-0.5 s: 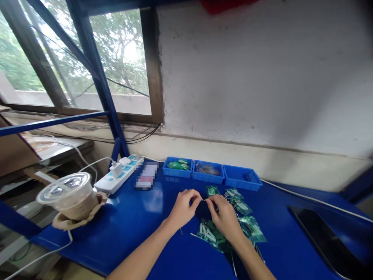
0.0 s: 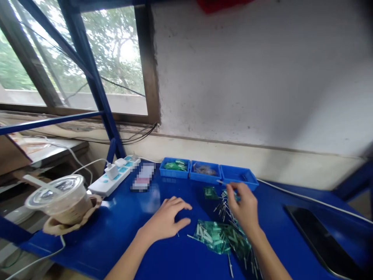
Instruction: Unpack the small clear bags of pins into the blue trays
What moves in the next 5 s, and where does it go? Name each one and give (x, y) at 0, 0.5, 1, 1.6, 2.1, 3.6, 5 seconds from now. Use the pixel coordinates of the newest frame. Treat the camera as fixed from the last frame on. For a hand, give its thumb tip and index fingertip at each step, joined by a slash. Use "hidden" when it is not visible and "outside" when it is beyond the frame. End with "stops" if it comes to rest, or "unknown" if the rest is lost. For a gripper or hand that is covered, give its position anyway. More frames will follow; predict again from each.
thin metal pin: (178, 235) (195, 207) (200, 205) (202, 202) (250, 169) hidden hidden
thin metal pin: (192, 237) (192, 237) (192, 237) (192, 237) (192, 237) (202, 207) (240, 179)
small clear green bag of pins: (204, 232) (204, 232) (204, 232) (204, 232) (204, 232) (204, 232) (204, 224)
left hand: (189, 219)/(192, 211) (191, 204)/(192, 209) (199, 199)/(199, 201) (199, 198)/(201, 204) (197, 229)/(196, 226) (198, 205)/(199, 208) (206, 227)/(202, 218)
right hand: (229, 185)/(228, 187) (212, 198)/(211, 192) (204, 206)/(204, 208) (209, 203)/(207, 204) (254, 174)/(254, 172) (208, 209)/(207, 209) (244, 182)/(244, 180)

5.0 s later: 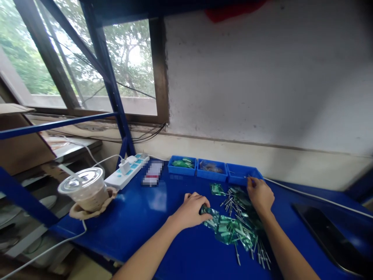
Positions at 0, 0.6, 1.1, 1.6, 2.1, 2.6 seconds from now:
small clear green bag of pins: (210, 217) (209, 208) (204, 189) (205, 190) (208, 193) (208, 193)
left hand: (213, 219)/(209, 211) (206, 200)/(210, 202) (197, 188)/(198, 187) (199, 189)/(199, 189) (203, 194)/(203, 194) (202, 194)/(201, 193)
right hand: (250, 180)/(249, 178) (239, 181)/(238, 181) (213, 191)/(209, 192) (212, 192)/(210, 194) (214, 191)/(216, 198) (213, 193)/(214, 196)

